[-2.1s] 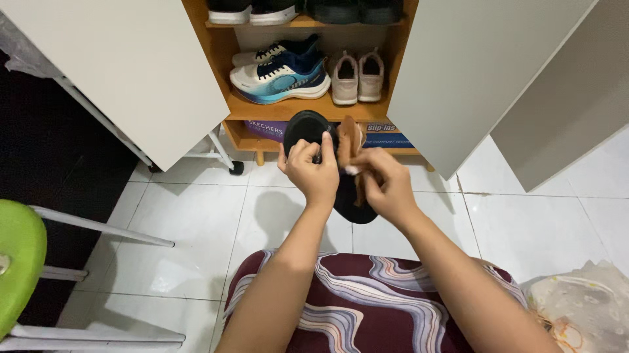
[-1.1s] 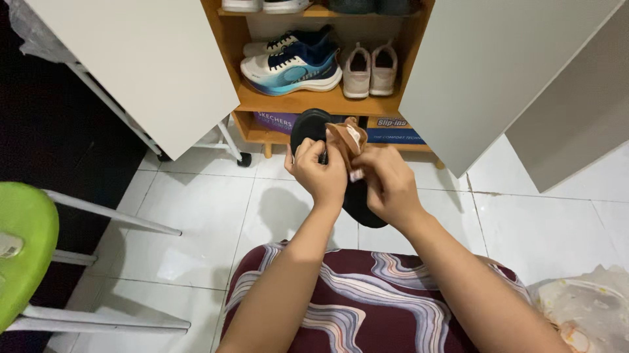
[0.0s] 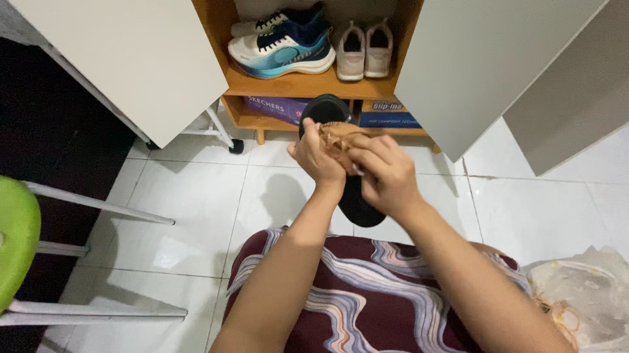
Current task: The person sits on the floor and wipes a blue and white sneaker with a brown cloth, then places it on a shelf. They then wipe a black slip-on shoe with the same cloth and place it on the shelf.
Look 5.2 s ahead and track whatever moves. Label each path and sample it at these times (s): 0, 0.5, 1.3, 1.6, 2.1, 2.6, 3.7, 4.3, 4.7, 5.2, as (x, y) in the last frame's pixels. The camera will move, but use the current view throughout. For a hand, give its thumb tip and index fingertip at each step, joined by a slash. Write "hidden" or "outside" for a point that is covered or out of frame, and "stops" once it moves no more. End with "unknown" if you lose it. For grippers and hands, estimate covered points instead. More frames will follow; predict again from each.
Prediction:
black sandal: (346, 167) (342, 168) (366, 145) (377, 142) (364, 160) (378, 153) (357, 132) (321, 112) (327, 117) (329, 122)
brown cloth: (340, 140) (343, 137) (394, 109) (410, 105) (392, 112) (402, 108) (378, 111) (365, 134) (400, 131) (394, 106)
left hand: (312, 126)/(328, 132) (308, 129)/(326, 137) (359, 119)/(352, 111) (348, 128)/(347, 104) (319, 124)/(337, 81) (369, 169)/(350, 95) (377, 165)/(341, 99) (345, 143)/(287, 85) (347, 146)/(292, 87) (350, 145)/(296, 89)
right hand: (367, 169)/(355, 155) (359, 165)/(350, 155) (387, 140)/(392, 111) (405, 136)/(405, 110) (383, 146)/(386, 125) (395, 128)/(386, 116) (377, 135)/(371, 126) (378, 157)/(367, 148) (422, 123)/(426, 115) (373, 130)/(381, 121)

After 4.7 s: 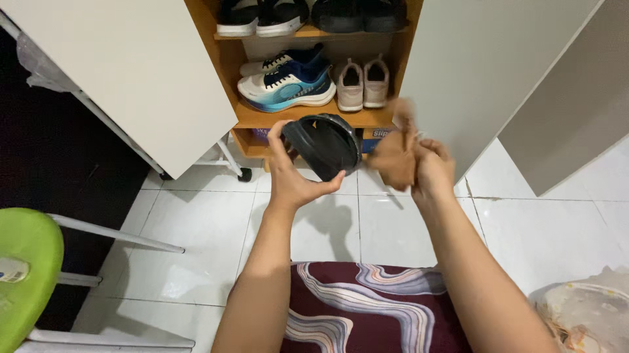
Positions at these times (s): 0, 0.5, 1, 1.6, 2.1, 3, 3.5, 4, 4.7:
black sandal: (323, 145) (325, 150) (329, 149) (332, 158) (329, 157) (314, 155) (328, 158) (350, 167) (332, 158)
brown cloth: (395, 155) (386, 133) (394, 142) (350, 152) (355, 168) (344, 165) (355, 169) (366, 206) (368, 174)
left hand: (343, 171)/(290, 118) (346, 170)/(294, 120) (348, 172)/(296, 122) (355, 184)/(315, 127) (350, 187)/(313, 129) (337, 185)/(295, 128) (348, 186)/(310, 128) (360, 197)/(340, 133) (350, 160)/(303, 122)
right hand: (415, 147)/(419, 139) (367, 156)/(375, 146) (394, 145)/(410, 128) (362, 173)/(347, 159) (356, 173)/(354, 169) (352, 184)/(345, 172) (352, 175)/(350, 167) (365, 174)/(364, 157) (372, 159)/(371, 157)

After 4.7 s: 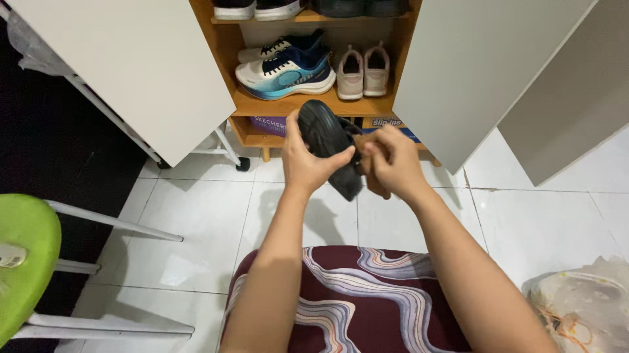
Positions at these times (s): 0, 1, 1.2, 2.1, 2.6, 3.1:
black sandal: (331, 145) (295, 133) (288, 139) (296, 137) (312, 138) (341, 131)
brown cloth: (368, 162) (336, 150) (367, 156) (372, 166) (366, 170) (373, 168)
left hand: (350, 147)/(302, 108) (278, 113)/(264, 124) (241, 118)/(239, 121) (248, 117)/(249, 117) (287, 117)/(275, 117) (331, 117)/(301, 97)
right hand: (371, 146)/(370, 145) (351, 160)/(341, 146) (375, 158)/(366, 143) (378, 154)/(370, 140) (367, 160)/(361, 151) (378, 148)/(369, 139)

